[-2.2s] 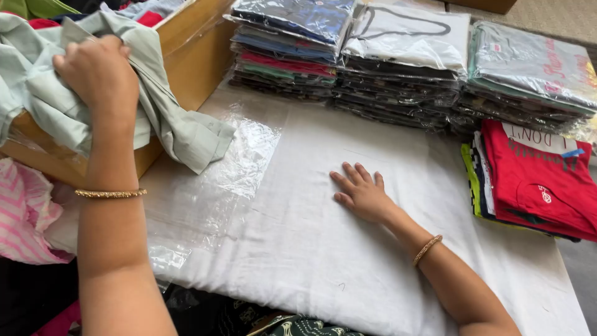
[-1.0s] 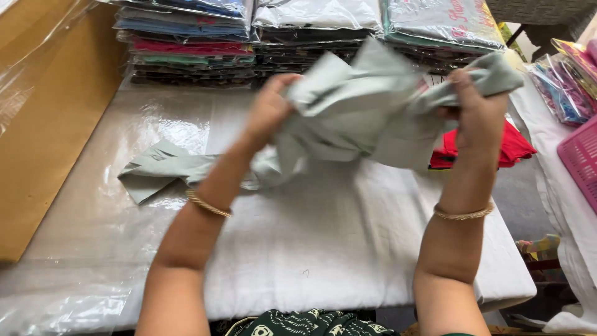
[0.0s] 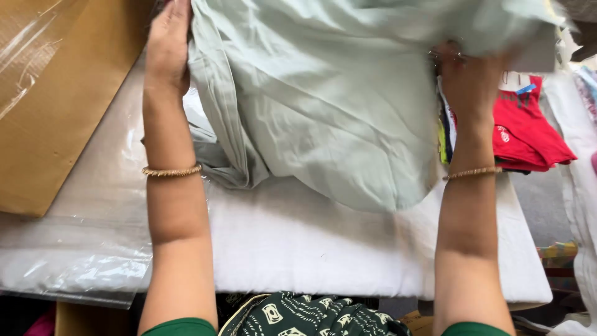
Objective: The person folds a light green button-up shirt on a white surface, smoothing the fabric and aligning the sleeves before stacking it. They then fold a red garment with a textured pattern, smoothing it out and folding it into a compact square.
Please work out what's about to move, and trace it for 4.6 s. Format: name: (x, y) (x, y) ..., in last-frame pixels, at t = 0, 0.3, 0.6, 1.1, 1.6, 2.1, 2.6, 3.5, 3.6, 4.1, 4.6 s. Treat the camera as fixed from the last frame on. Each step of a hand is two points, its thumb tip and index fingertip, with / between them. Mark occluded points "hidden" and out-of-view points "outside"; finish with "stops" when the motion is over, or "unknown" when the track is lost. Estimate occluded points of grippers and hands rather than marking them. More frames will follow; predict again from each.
light green button-up shirt: (322, 98) (291, 104) (288, 105) (316, 153) (336, 155) (311, 185) (317, 184) (306, 197) (304, 198) (304, 152) (309, 157)
left hand: outside/(200, 1) (196, 32)/(192, 36) (216, 80)/(212, 43) (170, 16)/(180, 29) (282, 143)/(253, 125) (233, 317)/(230, 284) (291, 105)/(280, 91) (274, 100)/(253, 72) (276, 91)/(253, 67) (237, 9)/outside (276, 17)/(260, 10)
right hand: (446, 54)/(463, 46) (361, 129)/(362, 112) (320, 154)/(308, 142) (441, 188)/(428, 163) (309, 260)/(311, 229) (382, 281)/(357, 261) (361, 104)/(387, 82) (394, 147)/(385, 133) (390, 164)/(383, 144) (459, 92)/(463, 79) (413, 77)/(416, 70)

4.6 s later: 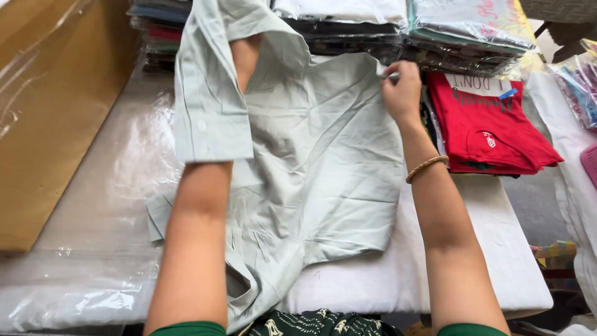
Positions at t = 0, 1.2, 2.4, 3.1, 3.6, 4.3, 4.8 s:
light green button-up shirt: (294, 159) (276, 170) (268, 132) (281, 142) (278, 159) (273, 147) (273, 147)
left hand: (250, 26)/(235, 18) (194, 180)/(198, 153) (241, 66)/(236, 73) (253, 139)/(247, 130) (207, 215)/(207, 201) (223, 155)/(224, 122) (186, 144)/(190, 129)
right hand: (390, 76)/(392, 69) (389, 225)/(377, 212) (403, 219)/(399, 208) (408, 170)/(406, 164) (399, 214)/(393, 203) (396, 155)/(409, 162) (402, 172)/(407, 168)

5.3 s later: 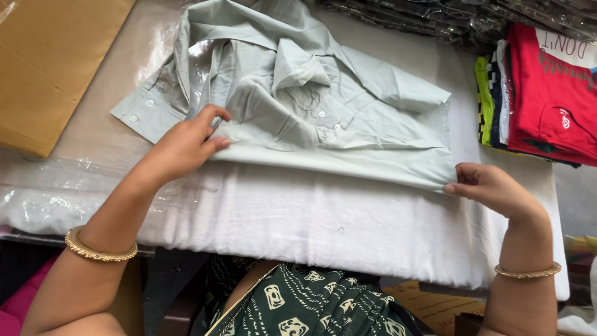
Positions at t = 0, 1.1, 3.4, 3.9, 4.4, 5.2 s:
light green button-up shirt: (303, 103) (302, 102) (300, 86) (295, 88) (294, 95) (304, 112)
left hand: (231, 143)/(228, 118) (291, 161)/(297, 157) (307, 144)/(322, 114) (302, 138)/(314, 132) (314, 148)/(327, 120) (304, 152)/(308, 109)
right hand: (444, 187)/(453, 188) (344, 109)/(349, 94) unknown

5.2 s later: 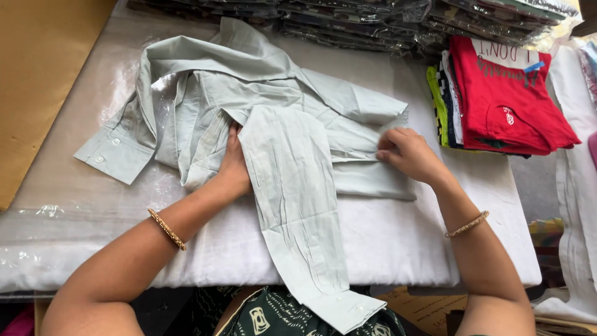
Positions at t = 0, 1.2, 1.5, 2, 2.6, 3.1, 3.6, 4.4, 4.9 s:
light green button-up shirt: (275, 131) (279, 138) (270, 140) (273, 126) (269, 122) (284, 120) (284, 120) (289, 127) (285, 136)
left hand: (280, 170)/(279, 128) (222, 136)/(226, 112) (264, 149)/(274, 127) (237, 115)/(267, 107) (264, 150)/(265, 142) (287, 175)/(286, 130) (286, 174)/(286, 132) (132, 57)/(128, 57) (215, 176)/(216, 154)
right hand: (379, 153)/(380, 145) (333, 277)/(329, 247) (355, 285)/(338, 275) (334, 74)/(339, 56) (300, 173)/(298, 159) (289, 165)/(289, 131) (396, 143)/(411, 122) (377, 119)/(392, 105) (397, 103)/(413, 92)

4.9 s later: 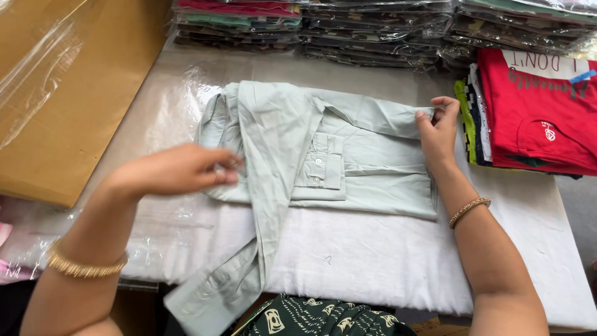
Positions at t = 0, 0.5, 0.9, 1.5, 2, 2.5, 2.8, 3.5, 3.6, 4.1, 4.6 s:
light green button-up shirt: (308, 149) (313, 147) (314, 145) (316, 153) (309, 156) (316, 154) (314, 154) (316, 158) (318, 156) (318, 155) (316, 148)
left hand: (236, 178)/(239, 161) (271, 84)/(253, 65) (260, 83)/(250, 50) (249, 89)/(233, 68) (250, 145)/(245, 105) (249, 104)/(254, 84) (254, 112)/(252, 85) (250, 118)/(246, 91) (241, 102)/(240, 87) (246, 97)/(237, 86) (245, 94)/(247, 77)
right hand: (417, 113)/(433, 102) (414, 116)/(418, 103) (414, 117)/(423, 96) (418, 118)/(421, 113) (427, 122)/(424, 113) (426, 116)/(429, 102) (426, 129)/(429, 109) (423, 126)/(428, 113) (422, 130)/(428, 120) (425, 147)/(424, 139) (431, 117)/(437, 101)

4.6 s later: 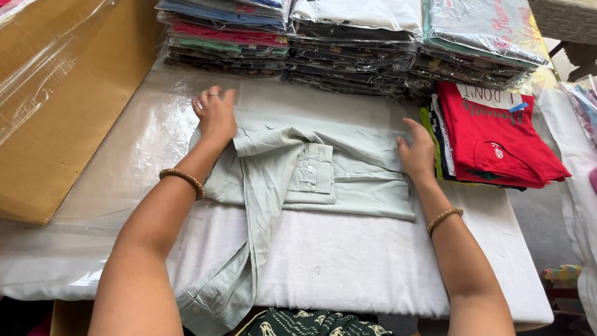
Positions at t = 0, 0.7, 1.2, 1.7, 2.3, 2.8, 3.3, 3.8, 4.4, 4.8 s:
light green button-up shirt: (298, 163) (289, 166) (247, 175) (273, 176) (296, 166) (290, 166) (290, 166) (271, 171) (300, 163) (273, 163)
left hand: (230, 112)/(233, 96) (261, 141)/(269, 128) (261, 133)/(270, 131) (266, 142)/(271, 130) (293, 167)/(302, 140) (293, 169)/(301, 149) (275, 163)/(282, 154) (274, 163)/(281, 156) (273, 162)/(281, 153) (293, 174)/(304, 158)
right hand: (400, 137)/(405, 123) (329, 199)/(321, 185) (306, 190)/(303, 179) (276, 317)/(262, 319) (339, 154)/(339, 144) (350, 150)/(347, 148) (327, 195)/(312, 176) (426, 248)/(408, 267) (403, 219)/(414, 206) (466, 321)/(455, 321)

